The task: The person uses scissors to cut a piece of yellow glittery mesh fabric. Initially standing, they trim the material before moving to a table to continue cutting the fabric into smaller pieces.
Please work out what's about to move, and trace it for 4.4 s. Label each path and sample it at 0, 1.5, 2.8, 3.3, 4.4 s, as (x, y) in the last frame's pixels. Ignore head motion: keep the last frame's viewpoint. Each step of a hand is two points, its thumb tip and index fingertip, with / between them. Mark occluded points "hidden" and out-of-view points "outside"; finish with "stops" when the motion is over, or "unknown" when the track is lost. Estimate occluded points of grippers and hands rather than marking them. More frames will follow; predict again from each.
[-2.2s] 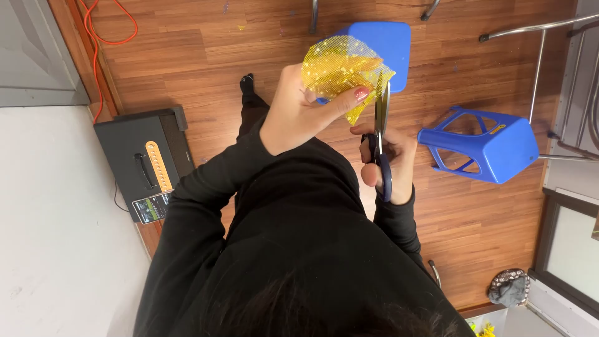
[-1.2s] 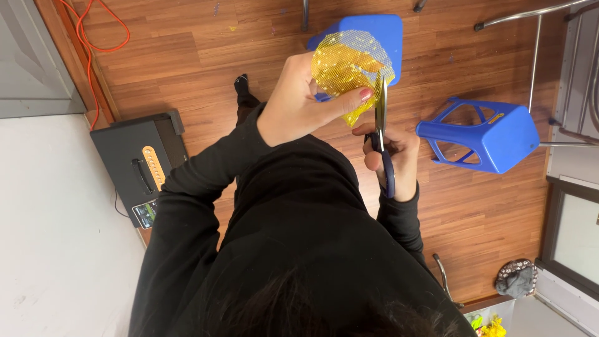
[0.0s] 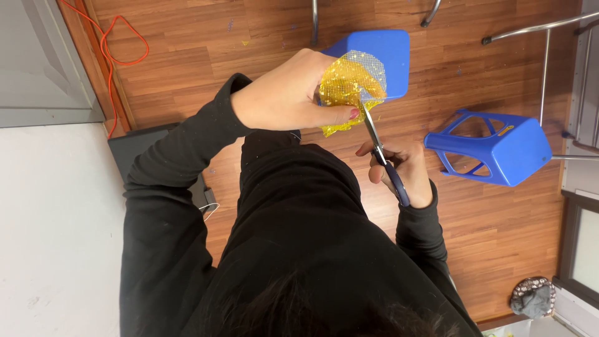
yellow glittery mesh fabric: (352, 86) (375, 61) (388, 71) (384, 71) (367, 92)
scissors with dark blue handles: (378, 152) (387, 133) (386, 143) (385, 142) (384, 150)
left hand: (358, 112)/(337, 108) (364, 75)/(364, 79) (379, 89)/(369, 75) (373, 89)/(376, 73) (358, 110)/(377, 82)
right hand: (375, 171)/(362, 162) (378, 152)/(360, 138) (379, 164)/(362, 141) (379, 162)/(365, 143) (376, 166)/(368, 158)

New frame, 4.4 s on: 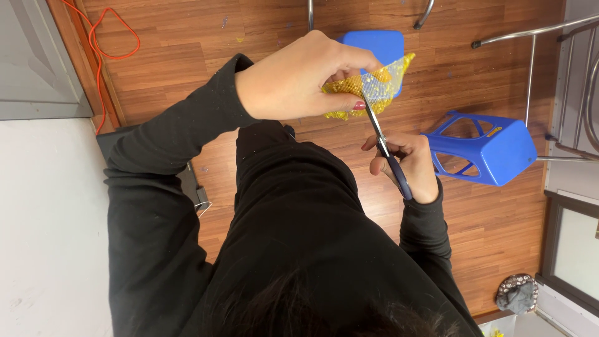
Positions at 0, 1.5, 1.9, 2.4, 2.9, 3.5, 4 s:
yellow glittery mesh fabric: (371, 88) (313, 71) (319, 43) (339, 46) (295, 75) (332, 50) (310, 21)
scissors with dark blue handles: (383, 147) (360, 143) (357, 144) (352, 131) (330, 131) (348, 116) (337, 93)
left hand: (361, 106)/(381, 78) (318, 88)/(335, 72) (313, 49)/(345, 9) (326, 57)/(372, 12) (284, 85)/(318, 38) (338, 78)/(340, 47) (335, 50)/(325, 28)
right hand: (375, 163)/(367, 155) (353, 163)/(344, 142) (353, 177)/(336, 147) (335, 159)/(334, 129) (322, 154)/(310, 134) (332, 131)/(324, 114) (311, 108)/(319, 88)

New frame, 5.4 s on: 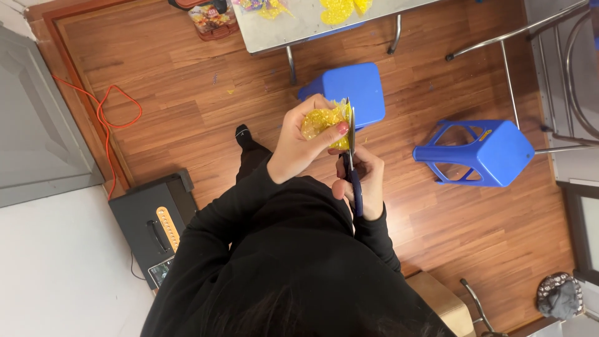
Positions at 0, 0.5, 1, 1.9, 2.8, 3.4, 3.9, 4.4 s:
yellow glittery mesh fabric: (328, 123) (317, 132) (327, 128) (324, 140) (371, 156) (466, 186) (540, 198) (556, 191)
scissors with dark blue handles: (351, 157) (347, 166) (356, 162) (358, 175) (384, 202) (427, 238) (465, 249) (497, 247)
left hand: (345, 128)/(331, 128) (337, 134)/(323, 137) (345, 133)/(332, 131) (348, 149)/(345, 141) (396, 173)/(384, 167) (475, 209)/(469, 199) (539, 221)/(542, 212) (546, 205)/(585, 194)
right hand: (334, 194)/(331, 154) (336, 189)/(328, 163) (345, 183)/(337, 163) (351, 196)/(340, 177) (378, 223)/(368, 203) (406, 237)/(408, 235) (449, 243)/(449, 241) (490, 270)/(468, 239)

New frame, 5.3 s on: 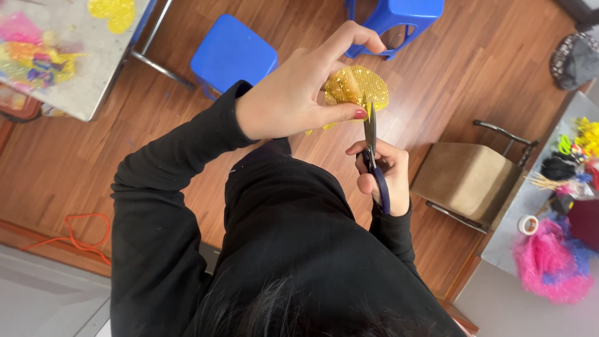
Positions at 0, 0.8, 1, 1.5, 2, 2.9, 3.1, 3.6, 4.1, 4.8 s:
yellow glittery mesh fabric: (355, 91) (320, 142) (345, 139) (383, 93) (402, 49) (396, 23) (380, 29) (340, 64) (303, 108) (147, 135)
scissors with dark blue handles: (371, 156) (346, 189) (362, 186) (381, 155) (395, 122) (399, 105) (388, 103) (364, 127) (336, 155) (254, 160)
left hand: (365, 113)/(377, 59) (328, 161)/(346, 106) (351, 166)/(358, 90) (389, 117)/(386, 96) (400, 69)/(404, 33) (390, 43)/outside (375, 51)/outside (338, 84)/(338, 29) (304, 126)/(304, 81) (139, 134)/(132, 133)
right hand: (368, 186)/(350, 157) (333, 209)/(330, 191) (357, 215)/(342, 188) (366, 175)/(359, 153) (382, 141)/(374, 125) (390, 127)/(381, 116) (383, 128)/(370, 114) (347, 142)/(349, 139) (328, 173)/(323, 166) (256, 192)/(253, 169)

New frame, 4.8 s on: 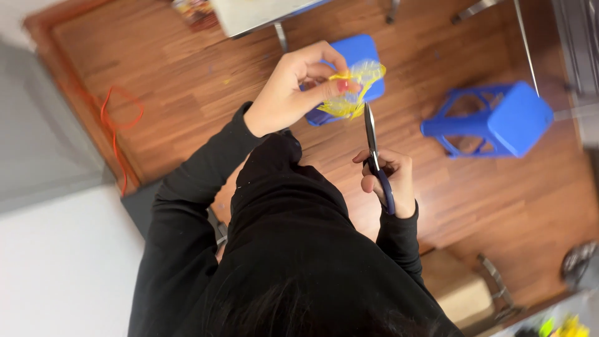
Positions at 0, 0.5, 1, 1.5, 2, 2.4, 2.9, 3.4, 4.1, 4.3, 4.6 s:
yellow glittery mesh fabric: (352, 88) (155, 40) (53, 132) (123, 282) outside outside outside outside outside outside outside
scissors with dark blue handles: (373, 159) (247, 94) (157, 108) (170, 195) (213, 314) outside outside outside outside outside outside
left hand: (349, 84)/(342, 79) (175, 54)/(146, 20) (57, 136)/(41, 123) (119, 280)/(119, 282) outside outside outside outside outside outside outside
right hand: (367, 184)/(356, 164) (250, 122)/(249, 113) (173, 131)/(172, 120) (208, 197)/(183, 196) (247, 311)/(223, 313) outside outside outside outside outside outside

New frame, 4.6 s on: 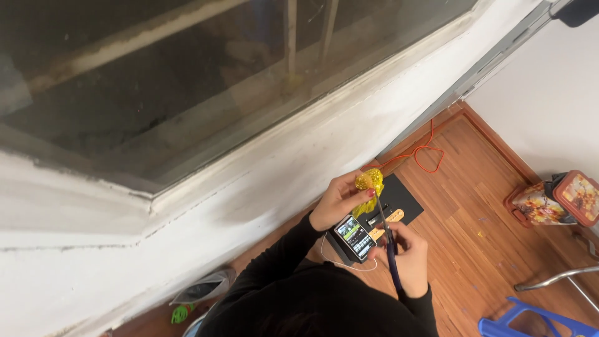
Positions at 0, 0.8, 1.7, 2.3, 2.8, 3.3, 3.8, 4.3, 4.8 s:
yellow glittery mesh fabric: (369, 188) (432, 221) outside outside outside outside outside outside outside
scissors with dark blue handles: (387, 232) (437, 276) outside outside outside outside outside outside outside
left hand: (375, 194)/(377, 189) (438, 232)/(438, 224) outside outside outside outside outside outside outside
right hand: (360, 250)/(374, 232) (410, 287)/(425, 271) outside outside outside outside outside outside outside

